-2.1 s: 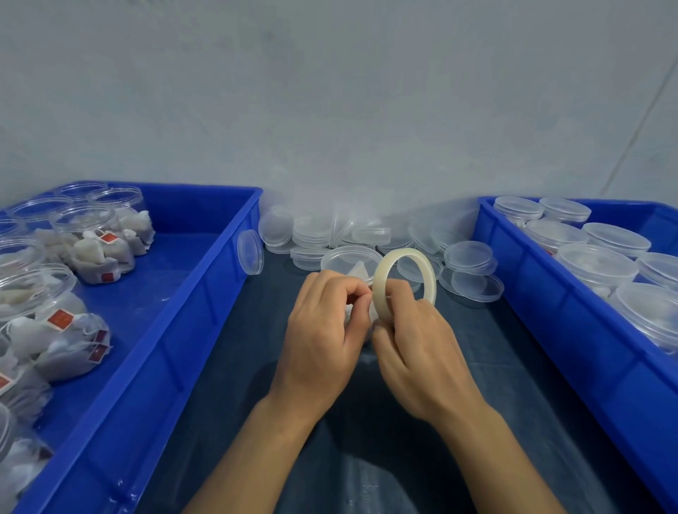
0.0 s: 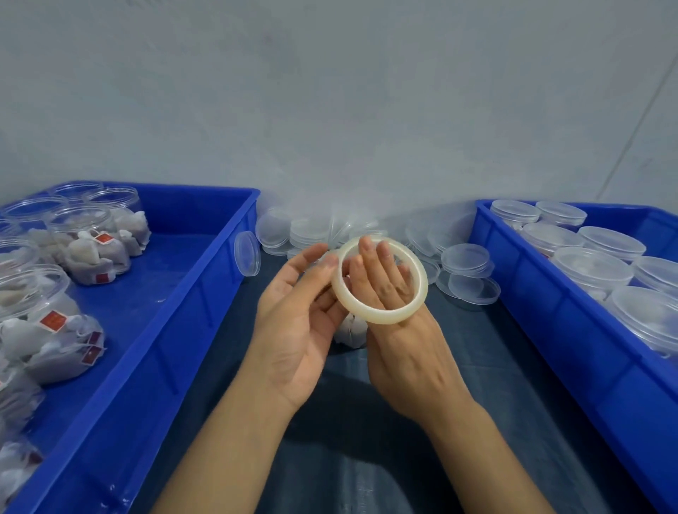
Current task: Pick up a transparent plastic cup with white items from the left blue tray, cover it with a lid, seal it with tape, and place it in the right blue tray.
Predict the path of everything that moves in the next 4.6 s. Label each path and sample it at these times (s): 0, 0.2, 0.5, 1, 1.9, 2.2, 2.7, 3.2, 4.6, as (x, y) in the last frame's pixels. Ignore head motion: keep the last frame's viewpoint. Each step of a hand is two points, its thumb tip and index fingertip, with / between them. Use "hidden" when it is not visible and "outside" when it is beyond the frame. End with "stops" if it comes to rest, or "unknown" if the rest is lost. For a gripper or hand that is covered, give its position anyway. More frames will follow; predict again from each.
roll of clear tape: (380, 280) (356, 263) (384, 302) (384, 312) (412, 318) (418, 311) (415, 299) hidden hidden
left hand: (333, 261)/(330, 245) (310, 253)/(312, 234) (376, 282)/(372, 262) (381, 295)/(390, 289) (372, 308)/(378, 303) (361, 307)/(366, 310) (352, 299)/(360, 301) (344, 298)/(347, 303) (357, 300)/(358, 306)

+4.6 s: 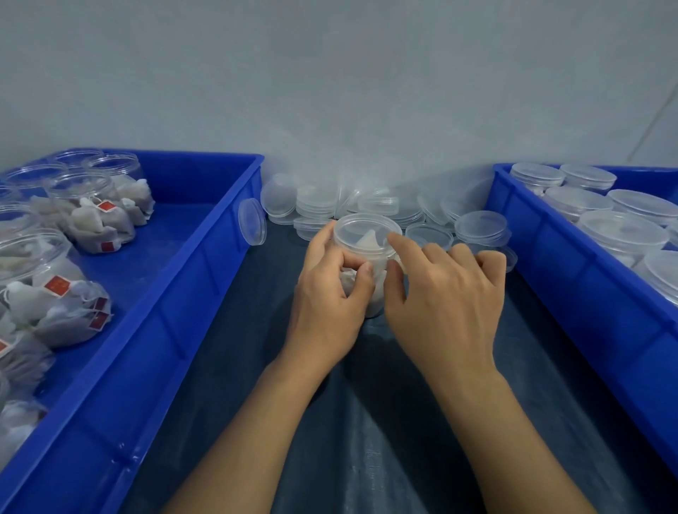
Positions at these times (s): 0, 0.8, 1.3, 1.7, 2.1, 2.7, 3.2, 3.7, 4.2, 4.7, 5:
roll of clear tape: hidden hidden hidden hidden hidden (416, 270) (426, 265) (429, 279) (421, 290) (408, 280) (418, 277)
lidded clear plastic cup of white tea bags: (364, 266) (366, 266) (363, 266) (364, 266) (362, 265) (351, 279) (347, 291) (350, 298) (342, 291) (335, 290) (341, 291)
left hand: (366, 265)/(367, 272) (366, 263)/(362, 273) (366, 261)/(360, 268) (360, 258)/(352, 251) (369, 258)/(338, 223) (362, 251)/(333, 237) (358, 245)/(334, 247) (354, 245)/(340, 253) (341, 241)/(342, 245) (314, 233)/(330, 255) (323, 233)/(336, 256)
right hand: (407, 254)/(402, 235) (399, 250)/(403, 236) (398, 250)/(402, 236) (398, 249)/(403, 236) (395, 250)/(400, 234) (411, 263)/(398, 232) (412, 259)/(404, 234) (404, 265)/(385, 243) (387, 269)/(379, 253) (392, 269)/(377, 246) (396, 267)/(385, 248)

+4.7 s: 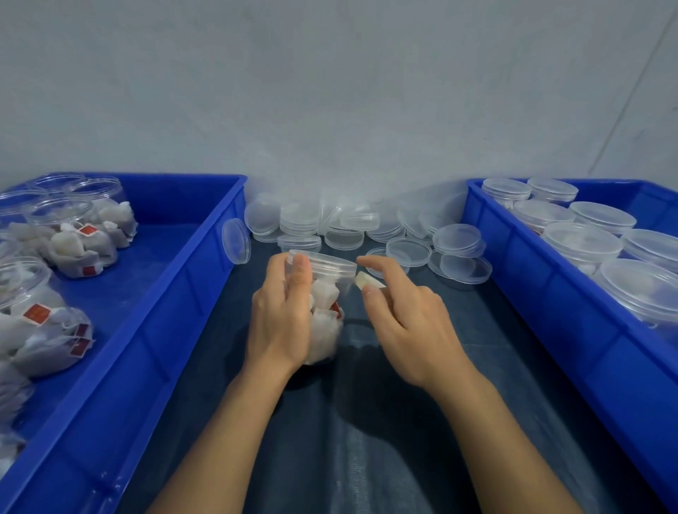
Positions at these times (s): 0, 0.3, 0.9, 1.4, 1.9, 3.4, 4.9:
roll of clear tape: (386, 295) (395, 292) (398, 297) (396, 298) (399, 297) (412, 292) (407, 298)
lidded clear plastic cup of white tea bags: (316, 307) (322, 309) (331, 314) (331, 309) (339, 298) (339, 300) (331, 312)
left hand: (294, 254)/(311, 273) (302, 253)/(317, 274) (302, 253)/(327, 274) (308, 262)/(306, 265) (366, 317)/(323, 249) (371, 311)/(328, 251) (306, 261)/(319, 274)
right hand: (370, 285)/(356, 263) (374, 282)/(363, 265) (374, 284)/(357, 263) (374, 286)/(361, 265) (387, 284)/(369, 256) (385, 270)/(378, 255) (379, 280)/(372, 257)

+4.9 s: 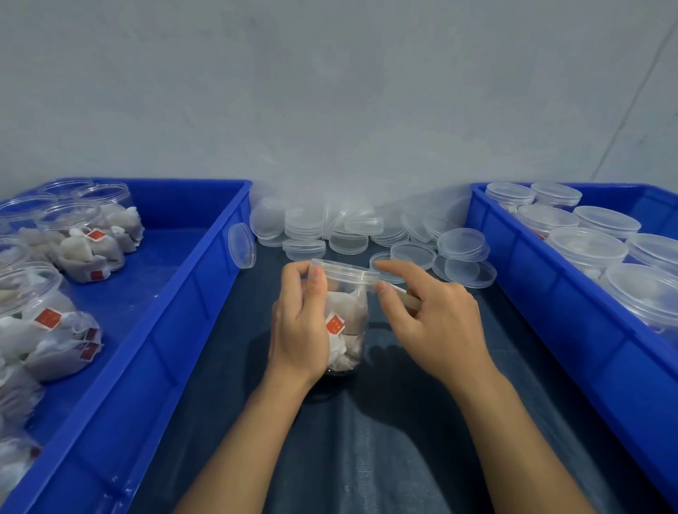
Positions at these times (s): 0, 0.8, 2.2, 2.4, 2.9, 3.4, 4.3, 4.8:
roll of clear tape: (413, 303) (405, 304) (406, 305) (405, 304) (393, 302) (402, 295) (404, 299) (398, 300)
left hand: (313, 266)/(325, 279) (353, 276)/(320, 248) (333, 271)/(318, 258) (352, 280)/(322, 268) (356, 284)/(319, 253) (358, 287)/(326, 252) (354, 285)/(320, 247) (347, 271)/(323, 249)
right hand: (386, 285)/(378, 262) (373, 289)/(375, 274) (379, 289)/(372, 271) (377, 288)/(372, 272) (384, 293)/(362, 266) (385, 287)/(372, 265) (382, 288)/(367, 269) (386, 287)/(363, 268)

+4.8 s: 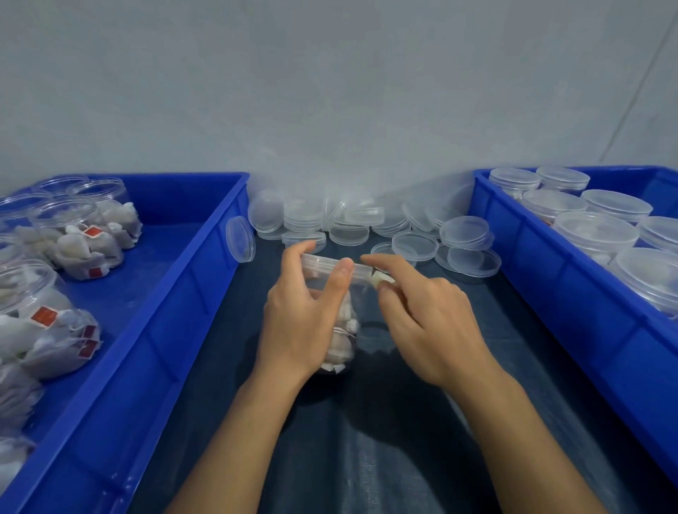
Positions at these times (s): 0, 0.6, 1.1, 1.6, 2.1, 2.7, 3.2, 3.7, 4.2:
roll of clear tape: (399, 290) (412, 295) (408, 297) (398, 289) (394, 297) (387, 303) (395, 294) (395, 296) (390, 297)
lidded clear plastic cup of white tea bags: (331, 315) (335, 318) (333, 320) (327, 316) (324, 313) (322, 304) (324, 305) (326, 308) (319, 307)
left hand: (345, 262)/(321, 240) (330, 258)/(328, 246) (314, 261)/(331, 247) (331, 261)/(311, 267) (334, 272)/(307, 258) (365, 277)/(301, 227) (359, 278)/(311, 235) (354, 282)/(315, 238) (352, 274)/(299, 224)
right hand: (387, 278)/(363, 258) (387, 280)/(374, 263) (382, 282)/(377, 269) (398, 279)/(376, 262) (398, 287)/(365, 269) (389, 289)/(359, 276) (383, 284)/(375, 277) (373, 288)/(365, 261) (371, 287)/(359, 262)

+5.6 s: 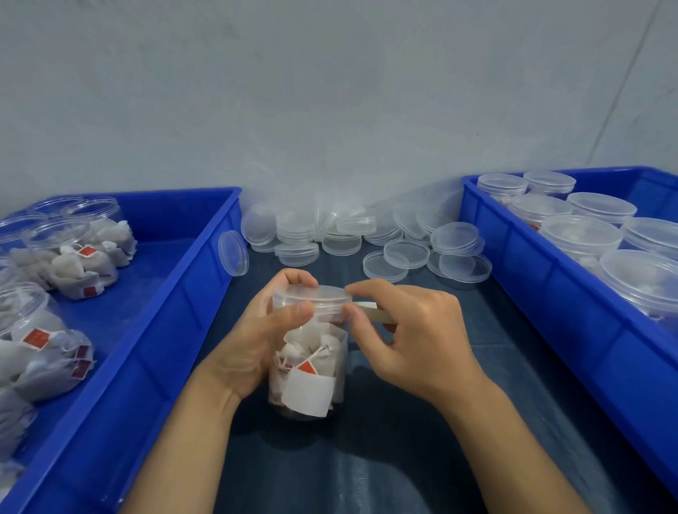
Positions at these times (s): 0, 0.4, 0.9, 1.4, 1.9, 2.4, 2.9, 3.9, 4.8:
roll of clear tape: (386, 316) (389, 313) (377, 320) (372, 320) (363, 323) (388, 315) (383, 306) (372, 303) (370, 304)
lidded clear plastic cup of white tea bags: (309, 352) (310, 349) (309, 349) (307, 327) (299, 312) (299, 318) (307, 328) (311, 323) (310, 319)
left hand: (323, 309)/(320, 289) (307, 317)/(313, 288) (296, 303)/(298, 278) (325, 289)/(299, 251) (329, 290)/(281, 244) (326, 297)/(290, 248) (330, 302)/(305, 258) (336, 297)/(306, 248) (336, 308)/(303, 247)
right hand: (354, 302)/(352, 293) (355, 302)/(356, 285) (351, 302)/(335, 292) (350, 301)/(339, 285) (345, 307)/(326, 279) (360, 295)/(353, 290) (354, 294)/(353, 285) (360, 299)/(388, 326) (358, 299)/(376, 329)

